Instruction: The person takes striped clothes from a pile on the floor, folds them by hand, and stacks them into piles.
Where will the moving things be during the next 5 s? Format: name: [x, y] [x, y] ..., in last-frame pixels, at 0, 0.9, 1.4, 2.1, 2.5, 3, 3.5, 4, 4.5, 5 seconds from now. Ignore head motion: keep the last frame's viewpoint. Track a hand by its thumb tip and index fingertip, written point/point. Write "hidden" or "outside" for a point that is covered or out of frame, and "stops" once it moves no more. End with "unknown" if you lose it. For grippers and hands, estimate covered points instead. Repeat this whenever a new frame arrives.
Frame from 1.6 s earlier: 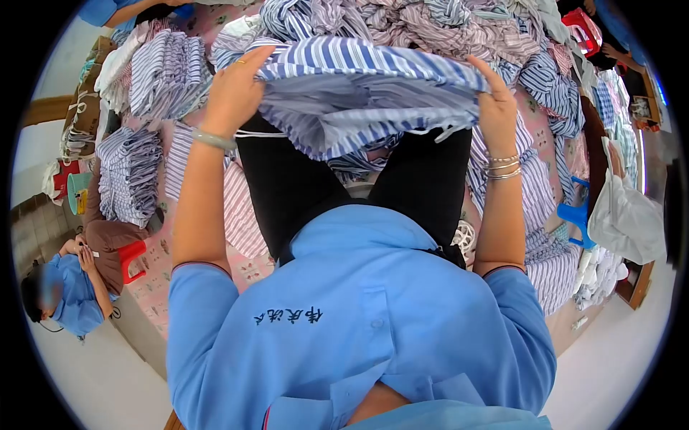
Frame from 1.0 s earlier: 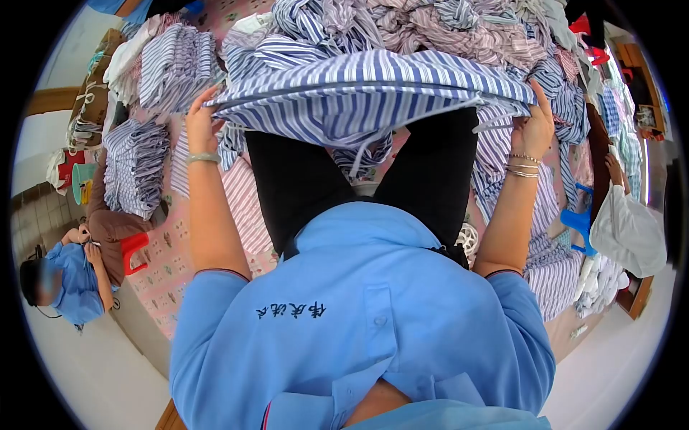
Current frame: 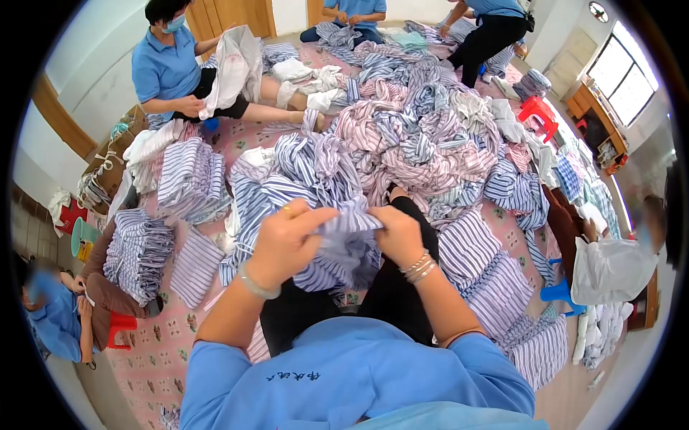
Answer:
blue and white striped pants: [342, 245] [345, 184] [340, 227] [343, 241] [352, 223] [363, 223] [355, 235] [361, 242] [400, 239] [380, 248]
left hand: [316, 233]/[333, 216] [214, 142]/[225, 130] [236, 218]/[235, 208] [253, 273]/[258, 255] [236, 224]/[238, 222] [363, 243]/[360, 242] [362, 269]/[367, 256] [393, 287]/[392, 276] [348, 261]/[334, 249] [306, 258]/[300, 254]
right hand: [376, 227]/[371, 214] [481, 155]/[469, 142] [453, 239]/[443, 231] [442, 273]/[438, 255] [464, 231]/[460, 223] [365, 240]/[363, 247] [375, 264]/[382, 264] [414, 283]/[409, 276] [469, 248]/[467, 243] [476, 240]/[474, 236]

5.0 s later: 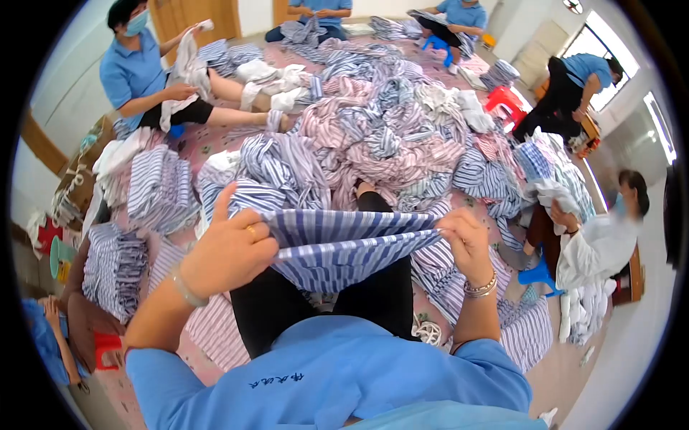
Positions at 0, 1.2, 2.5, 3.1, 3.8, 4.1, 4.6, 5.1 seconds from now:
blue and white striped pants: [344, 245] [364, 277] [418, 282] [382, 298] [408, 293] [379, 279] [429, 264] [517, 355]
left hand: [272, 261]/[264, 257] [331, 270]/[331, 264] [373, 258]/[374, 263] [323, 320]/[346, 309] [313, 247]/[331, 242] [289, 241]/[300, 245] [339, 282]/[349, 280] [412, 380]/[422, 378]
right hand: [444, 230]/[442, 226] [410, 295]/[408, 276] [550, 276]/[544, 254] [575, 296]/[569, 282] [562, 280]/[561, 267] [512, 255]/[509, 244] [564, 230]/[567, 222] [620, 346]/[630, 321]

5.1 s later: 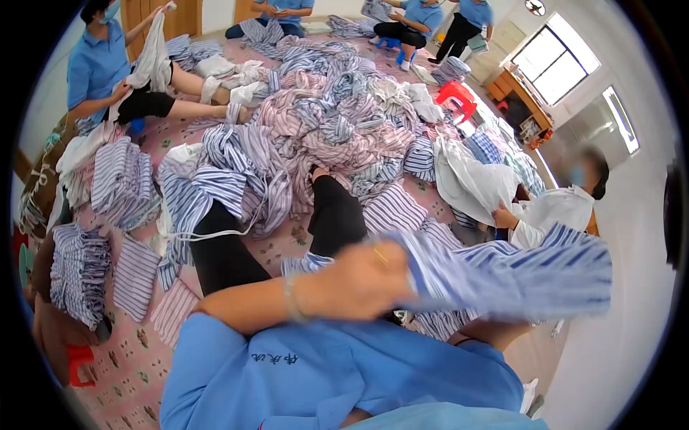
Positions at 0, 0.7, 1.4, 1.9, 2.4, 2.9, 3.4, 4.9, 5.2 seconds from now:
blue and white striped pants: [490, 274] [388, 203] [321, 185] [310, 183] [269, 220] [252, 165] [250, 154] [286, 149] [275, 154]
left hand: [397, 302]/[406, 298] [309, 183]/[327, 190] [238, 198]/[245, 183] [217, 200]/[232, 190] [252, 189]/[265, 185] [233, 129]/[248, 126] [196, 100]/[216, 97] [209, 78]/[234, 78] [195, 88]/[225, 86]
right hand: [590, 268]/[594, 247] [564, 218]/[561, 162] [524, 152]/[538, 138] [476, 95]/[488, 78] [306, 132]/[311, 130] [302, 163]/[309, 148] [350, 139]/[338, 134] [358, 155]/[360, 149] [344, 177]/[344, 168]

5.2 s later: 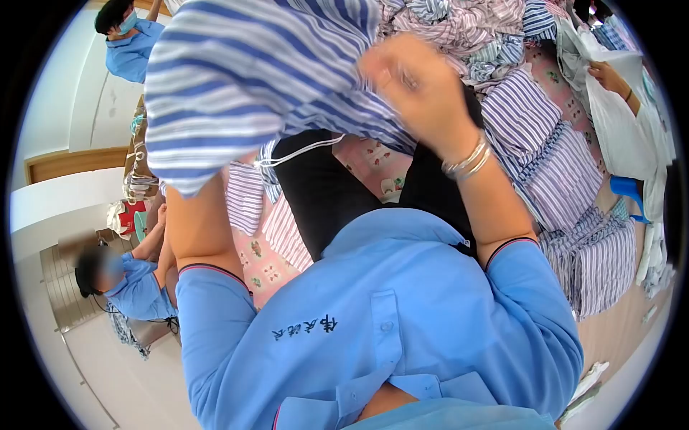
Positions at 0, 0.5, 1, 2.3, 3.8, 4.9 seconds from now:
blue and white striped pants: [264, 81] [324, 103] [338, 78] [336, 63] [367, 81] [371, 153]
left hand: [161, 68]/[196, 38] [196, 101]/[228, 75] [234, 94]/[247, 78] [213, 20]/[227, 8] [269, 88]/[281, 83] [319, 178]/[315, 175]
right hand: [365, 82]/[364, 67] [355, 41]/[338, 33] outside outside [414, 6]/[401, 6] [345, 103]/[356, 82]

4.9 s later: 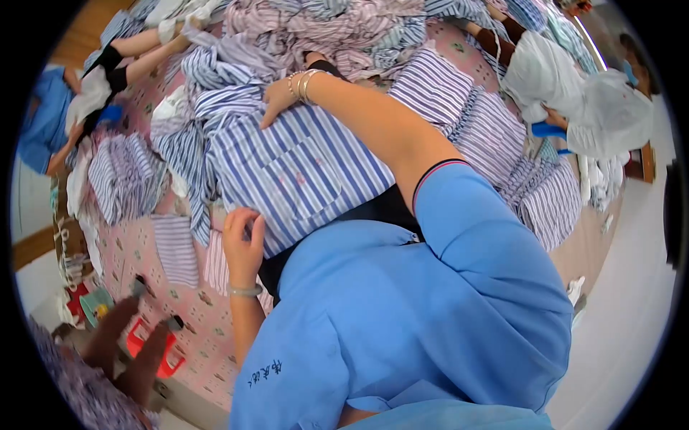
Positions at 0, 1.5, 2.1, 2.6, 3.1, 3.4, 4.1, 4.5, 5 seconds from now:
blue and white striped pants: [299, 172] [491, 129] stops
blue and white striped pants: [205, 124] [205, 124] [194, 143] [245, 190] [272, 199] [259, 213] [278, 162] [259, 158] [270, 150]
left hand: [257, 219]/[252, 217] [268, 179]/[264, 171] [199, 159]/[188, 166] [334, 271]/[345, 259] [252, 223]/[279, 213] [230, 190]/[230, 172] [209, 171]/[188, 143] [236, 168]/[221, 139] [246, 147]/[249, 121]
right hand: [262, 126]/[267, 98] [438, 145]/[441, 138] [346, 112]/[345, 95] [318, 133]/[313, 139] [310, 238]/[293, 233] [350, 289]/[346, 282] [320, 152]/[320, 137] [317, 158]/[319, 151] [246, 101]/[254, 99]

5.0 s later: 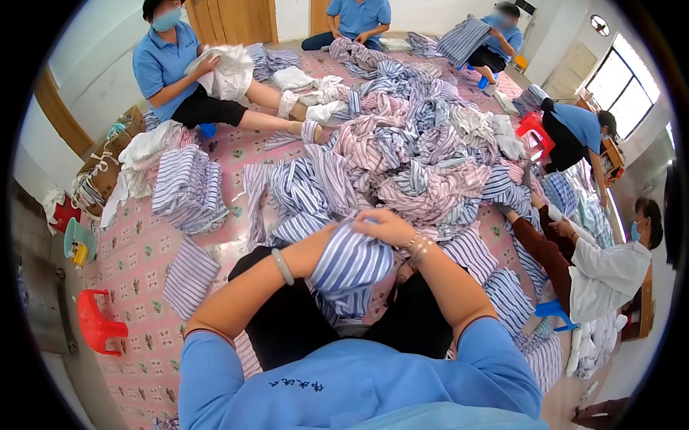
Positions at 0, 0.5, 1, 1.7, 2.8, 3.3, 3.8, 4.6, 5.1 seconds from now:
blue and white striped pants: [347, 267] [347, 248] [347, 257] [346, 267] [367, 215] [365, 218] [361, 232] [394, 261] [379, 254]
left hand: [346, 258]/[358, 244] [357, 226]/[361, 209] [348, 229]/[359, 224] [362, 247]/[364, 247] [244, 188]/[243, 181] [239, 192]/[228, 187] [239, 212]/[232, 209] [252, 190]/[262, 183] [350, 217]/[354, 204]
right hand: [357, 227]/[358, 227] [359, 219]/[358, 209] [377, 225]/[372, 215] [377, 236]/[376, 231] [495, 199]/[494, 195] [498, 201]/[496, 196] [490, 223]/[486, 211] [509, 224]/[516, 217] [373, 218]/[367, 208]

